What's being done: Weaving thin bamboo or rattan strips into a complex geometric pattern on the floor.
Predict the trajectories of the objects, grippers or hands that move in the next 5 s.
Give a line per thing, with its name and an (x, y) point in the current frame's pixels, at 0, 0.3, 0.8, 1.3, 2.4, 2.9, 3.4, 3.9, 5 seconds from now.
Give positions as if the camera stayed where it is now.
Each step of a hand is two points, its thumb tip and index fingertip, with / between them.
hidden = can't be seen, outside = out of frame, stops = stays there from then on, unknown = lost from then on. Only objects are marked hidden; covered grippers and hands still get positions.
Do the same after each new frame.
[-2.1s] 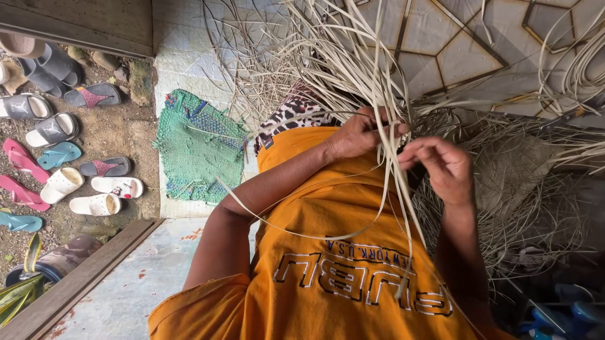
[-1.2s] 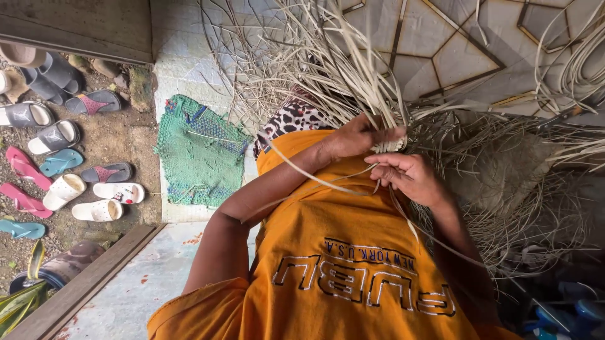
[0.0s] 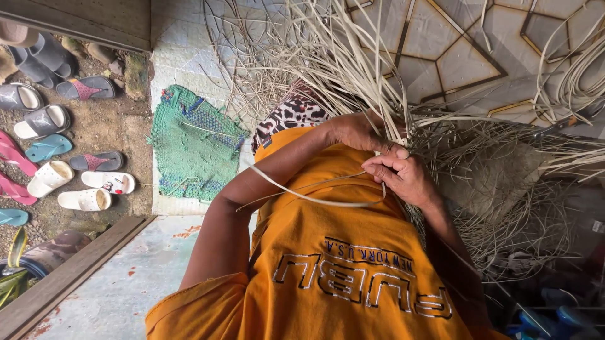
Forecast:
left hand: (397, 155)/(404, 141) (396, 151)/(403, 137) (392, 134)/(389, 141) (392, 161)/(399, 143) (393, 158)/(399, 134) (394, 145)/(397, 137) (402, 131)/(398, 127) (395, 127)/(393, 126) (398, 125)/(389, 135)
right hand: (369, 167)/(365, 167) (369, 169)/(365, 168) (368, 165)/(366, 158) (365, 171)/(365, 165) (408, 144)/(422, 145) (411, 134)/(413, 139) (421, 119)/(424, 114) (410, 121)/(407, 115) (410, 116)/(406, 121)

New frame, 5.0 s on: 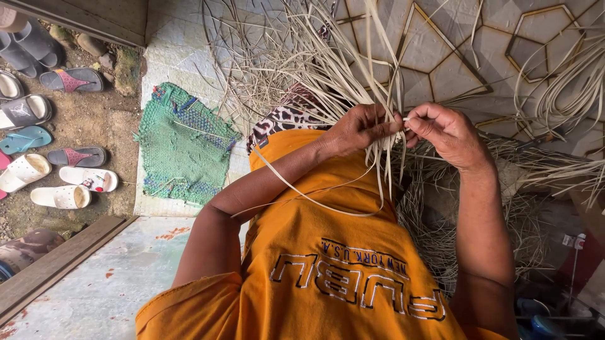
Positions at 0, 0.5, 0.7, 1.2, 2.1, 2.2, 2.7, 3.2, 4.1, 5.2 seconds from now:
partly woven bundle of pale strips: (381, 102) (378, 100) (377, 100) (377, 97) (365, 99) (365, 99) (372, 94) (376, 92) (382, 101) (382, 104)
left hand: (402, 127)/(392, 137) (405, 129)/(396, 134) (395, 129)/(383, 136) (396, 127)/(391, 131) (395, 128)/(377, 132) (394, 127)/(371, 130) (399, 127)/(380, 128) (394, 135)/(388, 126) (386, 132)/(388, 123) (392, 134)/(398, 133)
right hand: (411, 121)/(406, 125) (408, 120)/(404, 124) (408, 120)/(405, 123) (412, 119)/(409, 121) (401, 122)/(398, 120) (398, 124)/(397, 123) (318, 165)/(313, 162) (348, 166)/(338, 166) (406, 129)/(406, 129) (397, 135)/(400, 119)

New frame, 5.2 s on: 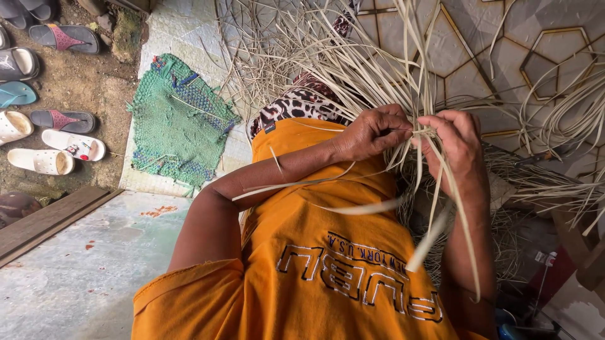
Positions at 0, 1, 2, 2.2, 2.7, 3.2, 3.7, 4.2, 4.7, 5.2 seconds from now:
partly woven bundle of pale strips: (405, 104) (409, 103) (404, 105) (406, 107) (405, 107) (397, 104) (399, 110) (401, 113) (393, 109) (390, 113)
left hand: (411, 135)/(417, 135) (404, 122)/(408, 123) (418, 138)/(412, 153) (415, 138)/(416, 149) (420, 137)/(419, 141) (420, 127)/(414, 137) (413, 144)/(407, 148) (419, 152)/(407, 163) (410, 142)/(397, 155) (395, 154)/(386, 155)
right hand: (416, 137)/(422, 121) (414, 143)/(417, 140) (423, 132)/(428, 128) (424, 132)/(429, 130) (425, 128)/(426, 128) (414, 146)/(418, 143) (433, 135)/(434, 131) (422, 141)/(425, 137) (418, 155)/(413, 151) (422, 124)/(421, 110)

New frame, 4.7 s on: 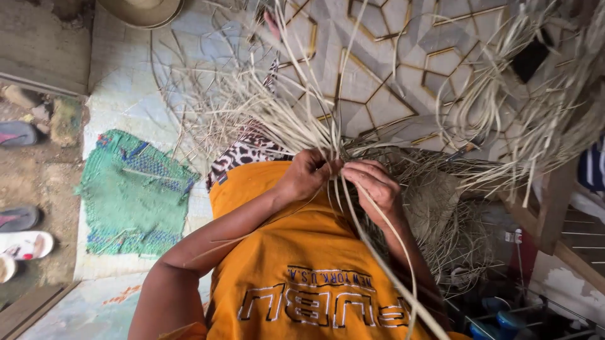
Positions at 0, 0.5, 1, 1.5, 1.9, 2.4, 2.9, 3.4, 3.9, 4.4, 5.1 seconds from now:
left hand: (339, 164)/(332, 178) (332, 177)/(326, 180) (329, 168)/(329, 177) (331, 159)/(327, 172) (339, 157)/(334, 169) (341, 143)/(324, 164) (336, 163)/(330, 174) (338, 167)/(333, 174) (342, 169)/(340, 168) (341, 172)/(341, 168) (329, 179)/(334, 175)
right hand: (347, 174)/(342, 172) (341, 148)/(337, 137) (326, 161)/(329, 160) (336, 179)/(333, 178) (308, 190)/(322, 174) (383, 246)/(388, 232) (331, 180)/(338, 172) (332, 187)/(337, 187) (356, 164)/(353, 162) (346, 166)/(349, 164) (285, 219)/(285, 223)

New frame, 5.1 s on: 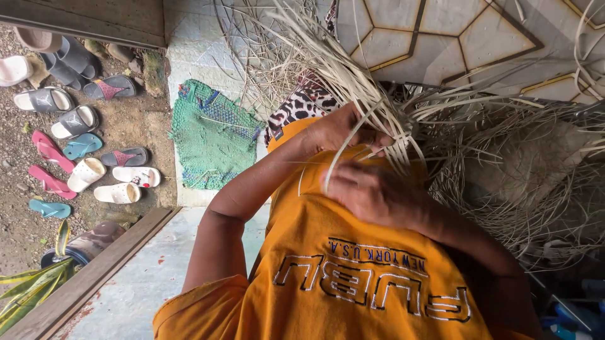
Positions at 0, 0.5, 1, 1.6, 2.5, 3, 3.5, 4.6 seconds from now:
partly woven bundle of pale strips: (378, 109) (374, 97) (362, 87) (373, 97) (382, 99) (383, 98) (387, 103) (380, 105)
left hand: (386, 144)/(394, 139) (392, 138)/(394, 133) (388, 133)/(395, 126) (363, 106)/(379, 105) (392, 132)/(399, 133) (397, 137)/(408, 133) (399, 130)/(409, 134) (398, 138)/(402, 138)
right hand: (326, 192)/(326, 196) (388, 126)/(388, 110) (364, 103)/(366, 98) (385, 154)/(385, 150) (410, 120)/(407, 115) (406, 134)/(407, 121) (415, 127)/(416, 128) (406, 126)/(403, 124)

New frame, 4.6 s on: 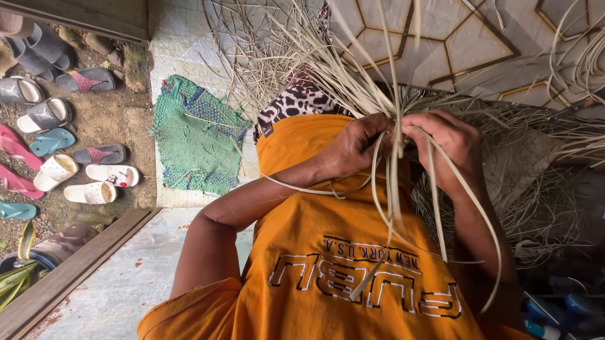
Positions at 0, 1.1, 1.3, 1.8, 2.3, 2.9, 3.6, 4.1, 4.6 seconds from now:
partly woven bundle of pale strips: (380, 104) (379, 103) (382, 104) (388, 107) (387, 103) (392, 107) (419, 103) (436, 97) (550, 67)
left hand: (396, 137)/(399, 137) (400, 138)/(392, 147) (395, 139)/(391, 148) (393, 145)/(395, 149) (407, 130)/(396, 145) (413, 82)/(401, 93) (445, 102)/(435, 116) (388, 114)/(382, 148) outside
right hand: (405, 125)/(403, 123) (403, 114)/(400, 112) (404, 121)/(402, 122) (395, 128)/(400, 127) (401, 161)/(409, 137) (422, 153)/(438, 148) (379, 145)/(475, 104) (451, 138)/(451, 126) (518, 154)/(562, 142)

